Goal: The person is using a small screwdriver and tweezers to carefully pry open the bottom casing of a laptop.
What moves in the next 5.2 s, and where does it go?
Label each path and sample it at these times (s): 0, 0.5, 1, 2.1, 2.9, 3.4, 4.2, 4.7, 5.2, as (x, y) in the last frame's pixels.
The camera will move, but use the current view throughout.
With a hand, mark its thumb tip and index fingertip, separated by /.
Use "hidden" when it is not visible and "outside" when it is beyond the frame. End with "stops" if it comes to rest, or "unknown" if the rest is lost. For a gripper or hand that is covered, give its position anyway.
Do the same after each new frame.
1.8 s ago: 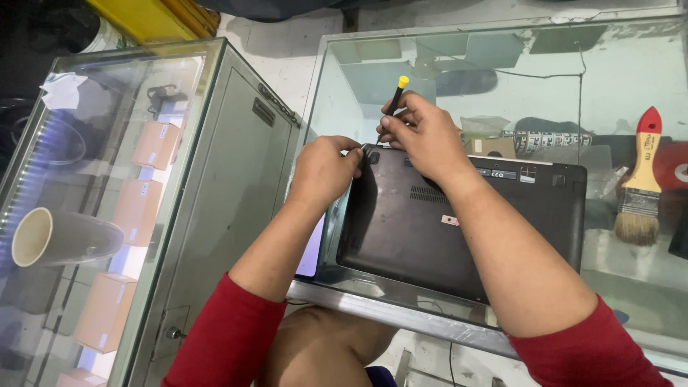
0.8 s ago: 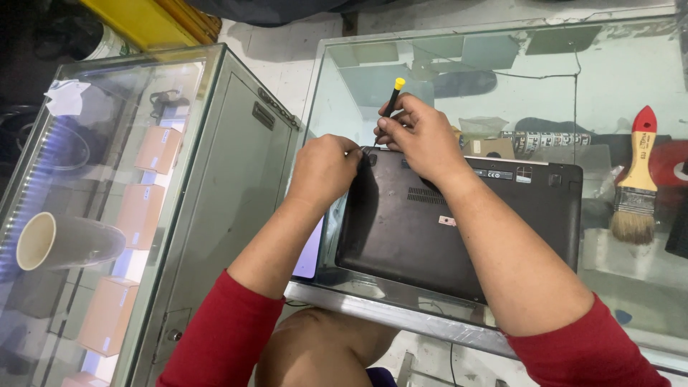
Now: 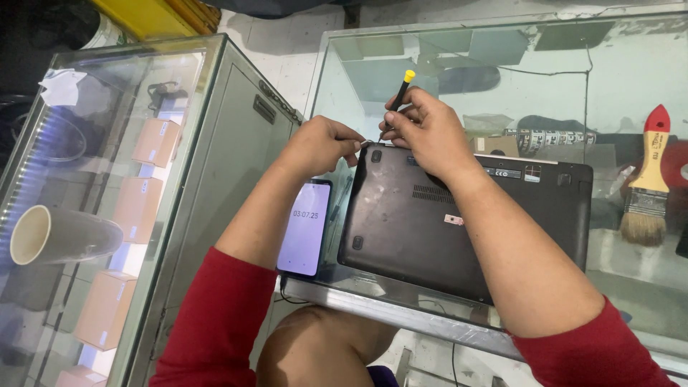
small black screwdriver with yellow cap: (396, 105) (396, 104) (396, 105) (396, 105) (395, 105) (393, 105) (389, 109) (376, 117) (367, 126)
curved metal tweezers: (360, 143) (362, 139) (360, 139) (362, 138) (362, 138) (362, 137) (349, 142) (334, 113) (359, 111)
left hand: (353, 149)/(360, 143) (354, 144)/(363, 139) (355, 144)/(364, 141) (357, 139)/(368, 136) (355, 137)/(368, 134) (356, 136)/(368, 134) (344, 146)/(348, 142) (324, 122)/(339, 122) (358, 118)/(357, 112)
right hand: (388, 115)/(386, 108) (389, 114)/(387, 106) (388, 114)/(386, 107) (387, 115)/(386, 107) (387, 115)/(386, 108) (387, 116)/(385, 108) (383, 118)/(377, 105) (377, 128)/(365, 115) (371, 136)/(365, 135)

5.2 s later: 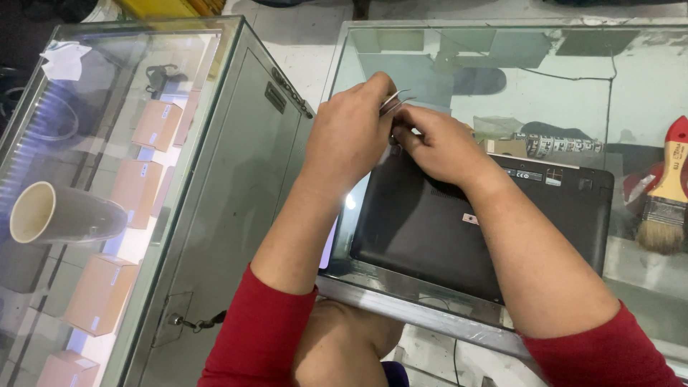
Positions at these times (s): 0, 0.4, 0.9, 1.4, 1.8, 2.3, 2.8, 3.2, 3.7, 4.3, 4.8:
small black screwdriver with yellow cap: (394, 120) (396, 109) (399, 110) (401, 111) (406, 107) (404, 105) (404, 106) (403, 106) (406, 104) (412, 99) (416, 96)
curved metal tweezers: (389, 104) (394, 106) (397, 107) (399, 109) (372, 119) (370, 139) (378, 141) stops
left hand: (387, 111)/(387, 105) (396, 115)/(390, 103) (384, 103)/(380, 106) (398, 117)/(391, 103) (403, 113)/(366, 113) (364, 145)/(365, 140) (371, 146)/(376, 141) stops
right hand: (397, 132)/(389, 130) (396, 129)/(397, 129) (408, 131)/(401, 136) (394, 139)/(390, 128) (399, 123)/(405, 118) (396, 122)/(393, 110) (394, 121)/(393, 109) (394, 123)/(392, 111) (394, 118)/(392, 108) (400, 110)/(400, 105) (402, 107)/(402, 102)

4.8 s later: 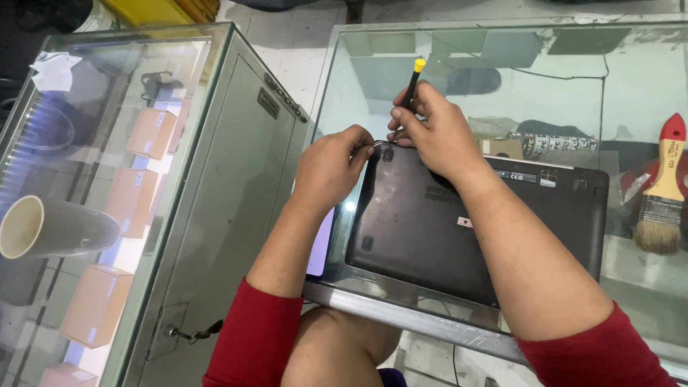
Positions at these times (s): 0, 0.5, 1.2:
small black screwdriver with yellow cap: (407, 99) outside outside
curved metal tweezers: (371, 145) (458, 184) (483, 311)
left hand: (365, 152)/(371, 147) (455, 188)/(457, 181) (462, 302)/(458, 309)
right hand: (394, 110)/(394, 105) outside (655, 251)/(655, 250)

